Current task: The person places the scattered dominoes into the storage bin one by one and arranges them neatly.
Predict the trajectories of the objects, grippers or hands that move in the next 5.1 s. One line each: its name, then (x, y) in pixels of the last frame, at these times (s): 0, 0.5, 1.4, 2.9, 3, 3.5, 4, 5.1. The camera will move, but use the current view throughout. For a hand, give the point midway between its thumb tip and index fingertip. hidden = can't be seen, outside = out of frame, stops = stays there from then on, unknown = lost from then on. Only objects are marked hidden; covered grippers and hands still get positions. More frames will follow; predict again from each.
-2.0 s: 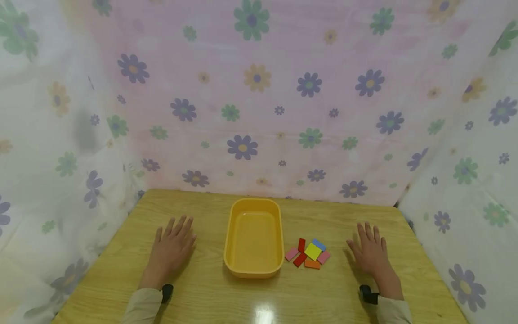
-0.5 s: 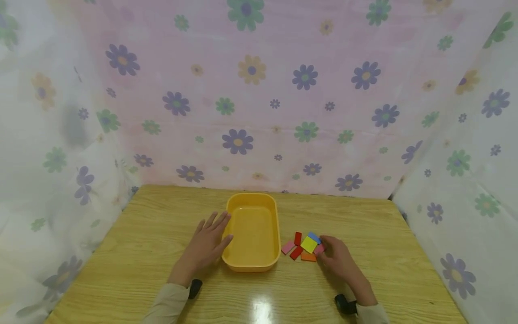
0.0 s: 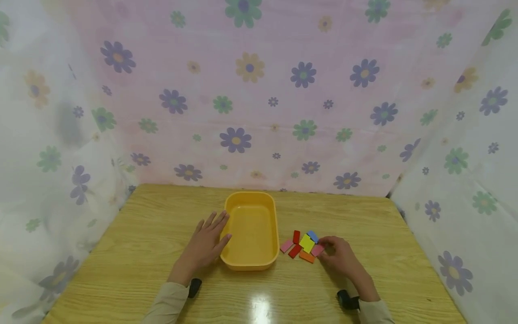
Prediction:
pink domino: (317, 250) (319, 256) (321, 255) (318, 249) (315, 251) (302, 258) (290, 265) (272, 251)
right hand: (313, 249) (313, 257) (313, 257) (311, 248) (308, 250) (296, 256) (284, 263) (271, 245)

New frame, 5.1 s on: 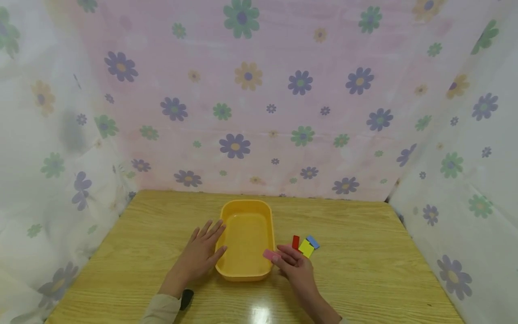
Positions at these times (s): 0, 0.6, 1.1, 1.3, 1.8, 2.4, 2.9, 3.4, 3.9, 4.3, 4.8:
pink domino: (271, 256) (263, 240) (256, 232) (253, 226) (246, 216) (242, 216) (244, 224) stops
right hand: (270, 249) (263, 234) (255, 225) (253, 220) (246, 211) (240, 212) (242, 220) (247, 223) (246, 222) (249, 210) (270, 206)

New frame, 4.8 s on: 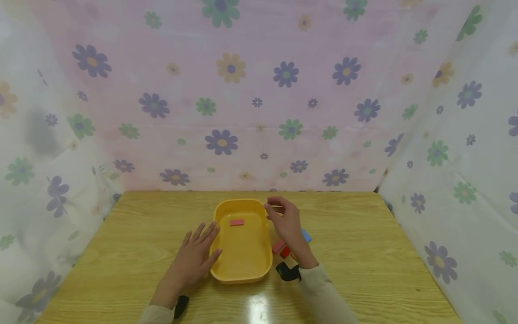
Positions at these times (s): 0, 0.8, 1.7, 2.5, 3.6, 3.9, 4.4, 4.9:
blue domino: (306, 236) (306, 236) (306, 236) (305, 233) (309, 231) (305, 228) (288, 233) (274, 239)
right hand: (260, 203) (296, 214) (304, 230) (300, 231) (303, 230) (300, 228) (284, 233) (271, 236)

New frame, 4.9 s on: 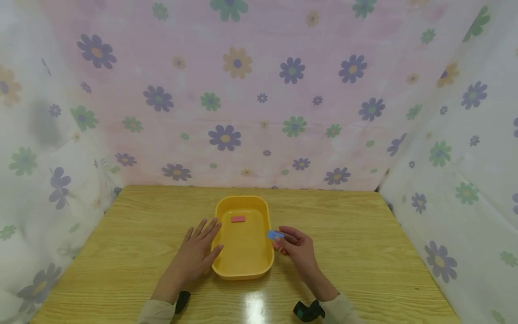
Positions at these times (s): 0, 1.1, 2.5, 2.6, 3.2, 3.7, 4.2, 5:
blue domino: (276, 236) (253, 225) (240, 228) (240, 228) (239, 225) stops
right hand: (273, 233) (252, 220) (235, 223) (236, 224) (238, 222) stops

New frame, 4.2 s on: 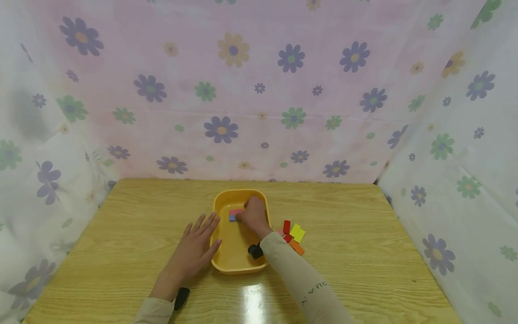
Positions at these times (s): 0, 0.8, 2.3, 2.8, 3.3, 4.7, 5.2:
right hand: (236, 213) (235, 213) (258, 200) (282, 207) (294, 229) (291, 250) (291, 247)

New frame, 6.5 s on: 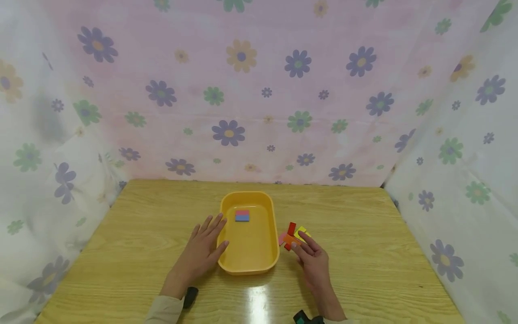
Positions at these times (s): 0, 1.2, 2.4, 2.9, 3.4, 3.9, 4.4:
orange domino: (292, 240) (269, 223) (243, 211) (241, 223) stops
right hand: (290, 236) (267, 221) (241, 207) (238, 218) (240, 223) (241, 220) (244, 220)

